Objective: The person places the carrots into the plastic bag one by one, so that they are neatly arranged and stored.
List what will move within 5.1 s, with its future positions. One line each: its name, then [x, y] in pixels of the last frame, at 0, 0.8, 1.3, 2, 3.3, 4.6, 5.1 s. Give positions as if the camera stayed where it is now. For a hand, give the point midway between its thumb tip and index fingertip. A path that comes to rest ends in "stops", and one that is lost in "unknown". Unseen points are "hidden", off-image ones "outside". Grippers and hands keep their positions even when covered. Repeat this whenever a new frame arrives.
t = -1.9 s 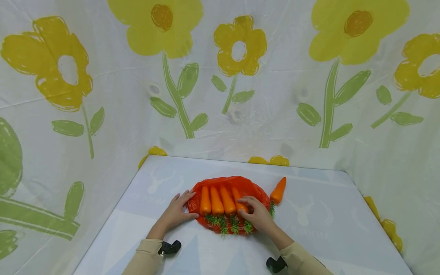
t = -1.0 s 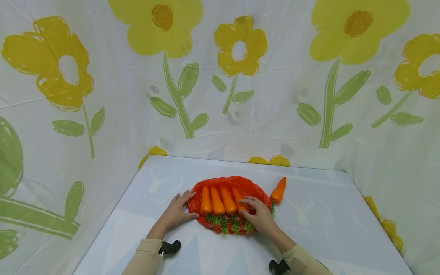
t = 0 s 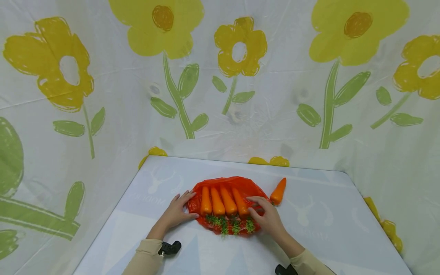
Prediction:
right hand: [246, 205] [255, 203] [261, 201] [269, 199] [278, 194] [275, 195] [279, 197]

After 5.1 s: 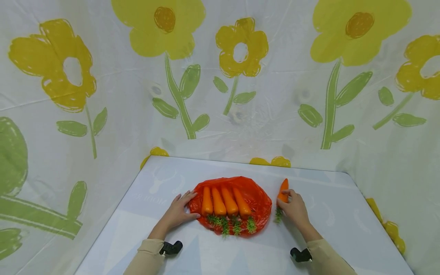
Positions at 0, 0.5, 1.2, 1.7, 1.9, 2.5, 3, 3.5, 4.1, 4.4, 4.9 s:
orange toy carrot with green leaves: [283, 193] [291, 195] [290, 195] [289, 195] [289, 195] [286, 196] [283, 195] [281, 196] [277, 195] [276, 194] [273, 194]
right hand: [280, 198] [288, 201] [287, 201] [287, 201] [286, 202] [285, 202] [281, 202] [279, 203] [276, 203] stops

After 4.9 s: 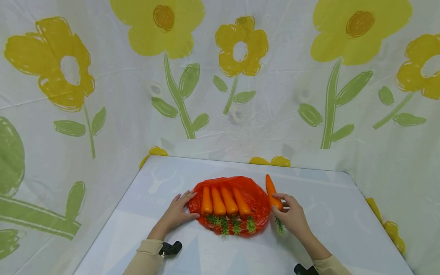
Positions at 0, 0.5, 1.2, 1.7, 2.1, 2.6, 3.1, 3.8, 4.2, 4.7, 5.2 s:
orange toy carrot with green leaves: [273, 194] [271, 193] [268, 193] [264, 193] [260, 194] [256, 197] [254, 198] [253, 199] stops
right hand: [272, 203] [270, 203] [267, 202] [262, 203] [260, 204] [256, 207] [254, 208] [252, 207] stops

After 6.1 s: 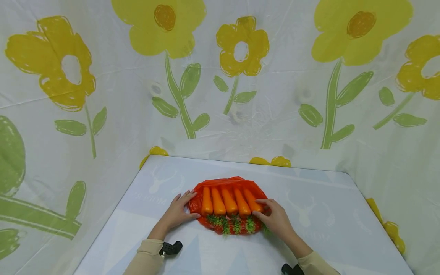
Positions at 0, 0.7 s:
right hand: [253, 208] [264, 204]

